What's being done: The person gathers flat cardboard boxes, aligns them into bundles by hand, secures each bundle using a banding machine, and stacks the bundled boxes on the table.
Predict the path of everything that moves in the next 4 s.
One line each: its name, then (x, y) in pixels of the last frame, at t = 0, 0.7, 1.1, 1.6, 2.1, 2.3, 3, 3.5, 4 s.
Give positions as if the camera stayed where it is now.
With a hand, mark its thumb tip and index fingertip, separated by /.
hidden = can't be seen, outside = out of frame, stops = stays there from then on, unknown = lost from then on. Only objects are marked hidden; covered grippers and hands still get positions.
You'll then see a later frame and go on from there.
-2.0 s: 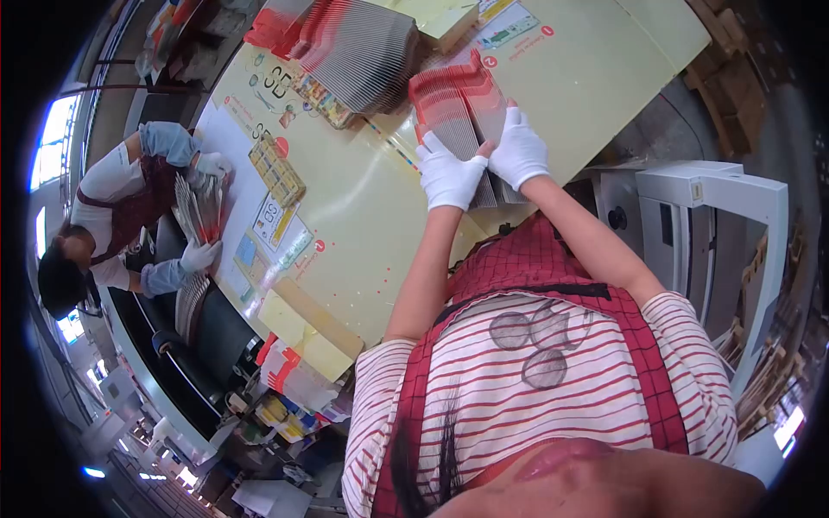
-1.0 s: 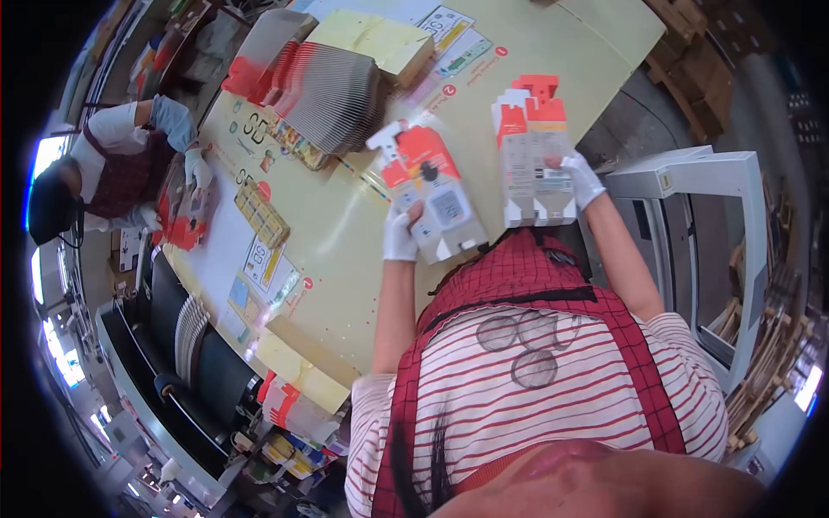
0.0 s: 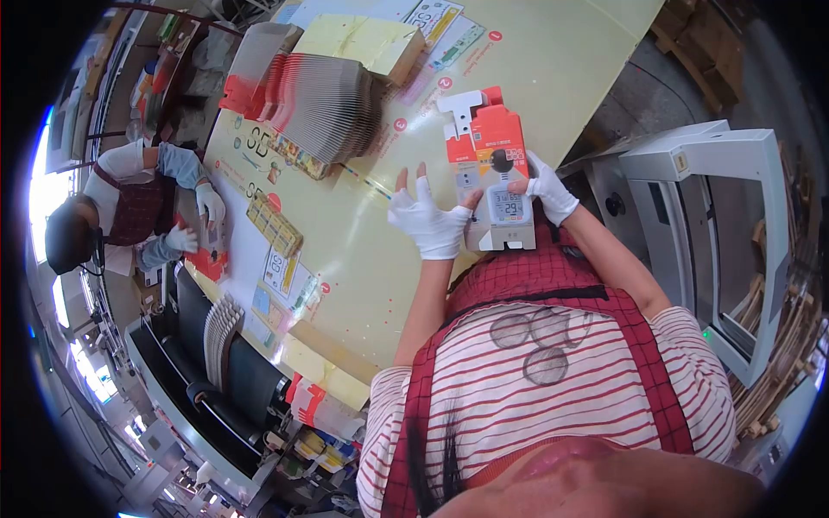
stack of red and grey flat boxes: (492, 171) (473, 147) (451, 148) (451, 149) (460, 193) (501, 190) (698, 283) (690, 215) (689, 215)
left hand: (468, 188)/(422, 167) (475, 208)/(426, 167) (457, 180)/(422, 139) (445, 183)/(411, 145) (467, 237)/(452, 208) (512, 249)/(496, 209) (696, 283)/(694, 267) (690, 201)/(681, 191) (697, 203)/(686, 192)
right hand: (509, 189)/(506, 156) (491, 208)/(471, 171) (455, 123)/(443, 111) (515, 141)/(533, 99) (499, 221)/(488, 156) (549, 249)/(549, 168) (704, 295)/(699, 281) (703, 231)/(693, 235) (704, 229)/(692, 229)

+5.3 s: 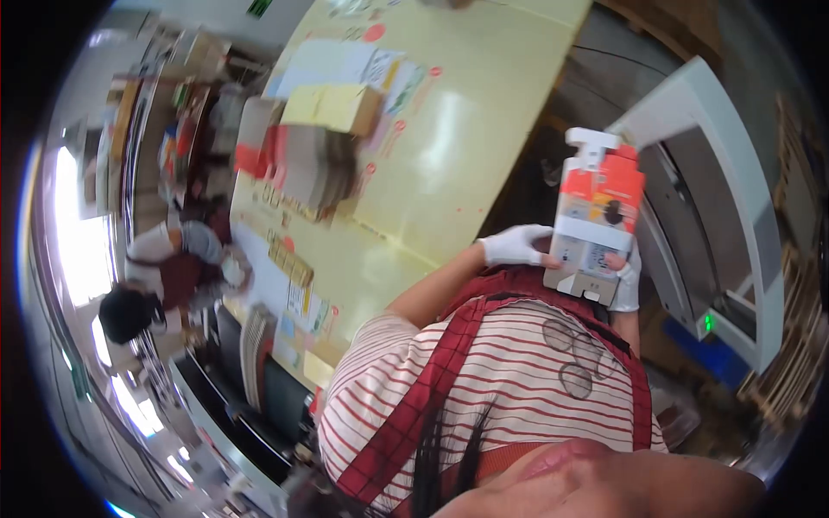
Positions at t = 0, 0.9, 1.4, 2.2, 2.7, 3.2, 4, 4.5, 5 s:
stack of red and grey flat boxes: (596, 218) (427, 100) outside outside outside hidden hidden hidden hidden
stack of red and grey flat boxes: (315, 166) (308, 154) (338, 196) (425, 136) (408, 150) (431, 181) (406, 189) (425, 174) (414, 198)
left hand: (555, 268)/(566, 240) (317, 139)/(283, 171) (340, 205)/(322, 215) (410, 178)/(362, 140) (404, 181)/(372, 161) (415, 215)/(397, 206) (409, 203)/(362, 208) (406, 213)/(371, 203) (365, 235)/(351, 225)
right hand: (606, 257)/(616, 225) (489, 124)/(487, 91) outside (507, 69)/(500, 84) (517, 131)/(518, 136) (435, 184)/(439, 154) (422, 196)/(430, 137) (469, 160)/(470, 120) (471, 166)/(470, 151)

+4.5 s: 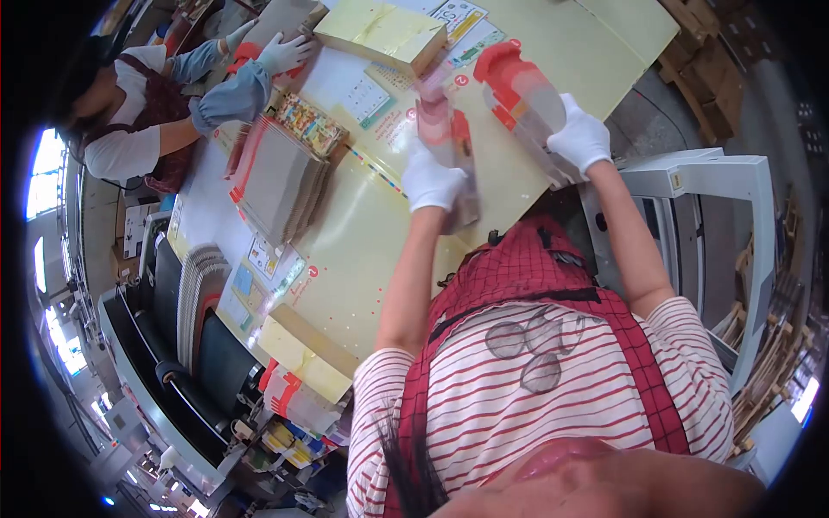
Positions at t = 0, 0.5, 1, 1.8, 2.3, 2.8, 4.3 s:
stack of red and grey flat boxes: (490, 136) (467, 155) (507, 166) (476, 183) (498, 127) (485, 118) (493, 138)
left hand: (463, 169)/(423, 146) (410, 178)/(387, 164) (502, 170)/(495, 162) (476, 212)/(466, 168) (463, 166)/(443, 102) (464, 144)/(450, 102) (465, 190)/(442, 131)
right hand: (549, 139)/(558, 104) (541, 145)/(536, 131) (517, 198)/(519, 174) (510, 189)/(506, 129) (462, 179)/(461, 165) (503, 78)/(523, 53) (487, 213)/(481, 204)

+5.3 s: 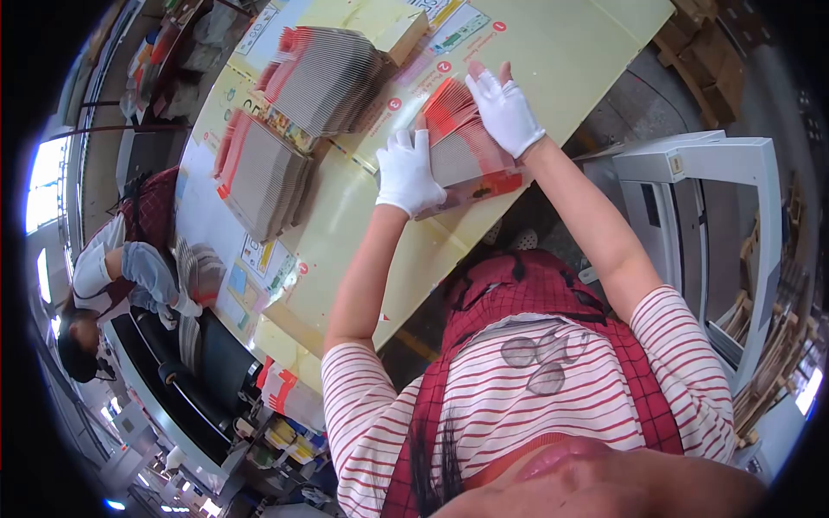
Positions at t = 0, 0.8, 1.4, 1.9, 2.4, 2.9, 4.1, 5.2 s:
stack of red and grey flat boxes: (466, 149) (431, 177) (619, 228) (676, 227) (666, 203) (671, 207) (612, 211) outside
left hand: (450, 194)/(418, 121) (444, 211)/(437, 185) (588, 274)/(594, 247) (686, 218)/(672, 207) (673, 190)/(656, 171) (680, 193)/(659, 173) (585, 242)/(586, 221) (420, 179)/(419, 193)
right hand: (486, 101)/(474, 74) (477, 195)/(467, 131) (623, 271)/(644, 233) (695, 229)/(688, 221) (685, 223)/(665, 219) (688, 225)/(667, 220) (612, 242)/(630, 219) outside

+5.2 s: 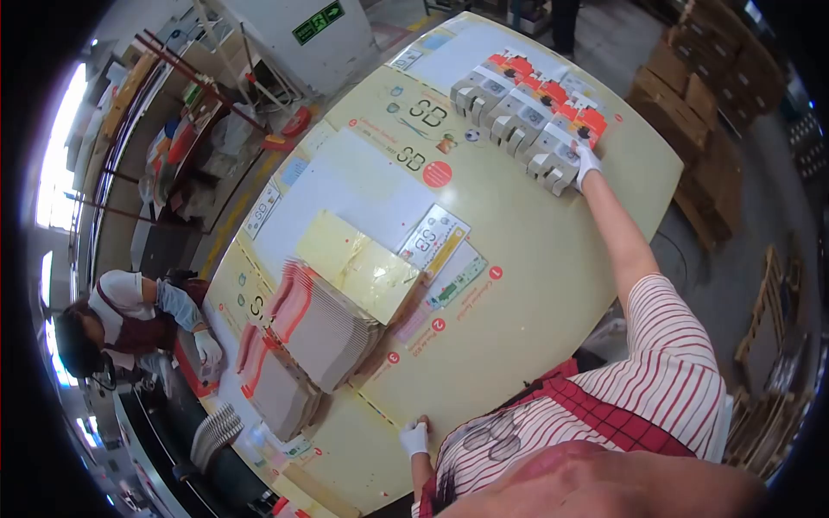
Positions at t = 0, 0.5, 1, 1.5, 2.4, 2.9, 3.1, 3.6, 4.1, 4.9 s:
stack of red and grey flat boxes: (566, 146) (548, 114) (548, 114) (548, 114) (548, 114) hidden hidden hidden hidden hidden
stack of red and grey flat boxes: (278, 385) (278, 385) (286, 380) (284, 387) (459, 463) (460, 414) (448, 414) (445, 433) (470, 402) (454, 406)
left hand: (424, 417)/(423, 424) (383, 420)/(369, 416) (283, 369)/(253, 379) (290, 381)/(263, 375) (434, 490)/(436, 459) (396, 448)/(400, 433) (447, 441)/(421, 429) (449, 461)/(432, 437) (466, 461)/(450, 445) (448, 421)/(450, 403)
right hand: (571, 139)/(570, 141) (500, 288)/(495, 267) (486, 393)/(480, 373) (505, 421)/(504, 400) (470, 501)/(472, 469) (515, 402)/(522, 382) (464, 438)/(476, 405) (453, 469)/(455, 437) (484, 442)/(481, 414) (456, 442)/(477, 402)

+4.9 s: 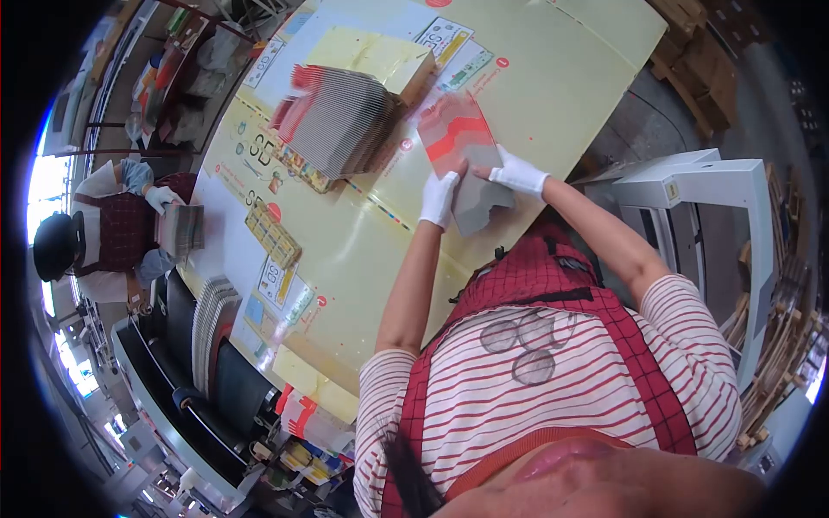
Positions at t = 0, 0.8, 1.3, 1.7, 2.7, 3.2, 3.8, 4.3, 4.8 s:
stack of red and grey flat boxes: (464, 158) (492, 155) (477, 161) (492, 189) (474, 153) (473, 155) (468, 148) (472, 165) (477, 166)
left hand: (460, 162)/(459, 158) (482, 166)/(455, 160) (476, 193)/(458, 165) (486, 234)/(452, 173) (467, 166)/(431, 160) (470, 164)/(443, 159) (475, 170)/(430, 164) (428, 217)/(405, 198) (428, 221)/(403, 204)
right hand: (472, 171)/(486, 148) (531, 139)/(526, 136) (500, 176)/(492, 153) (507, 229)/(492, 170) (489, 175)/(489, 136) (491, 172)/(496, 135) (488, 170)/(514, 131) (537, 160)/(542, 137) (538, 166)/(545, 139)

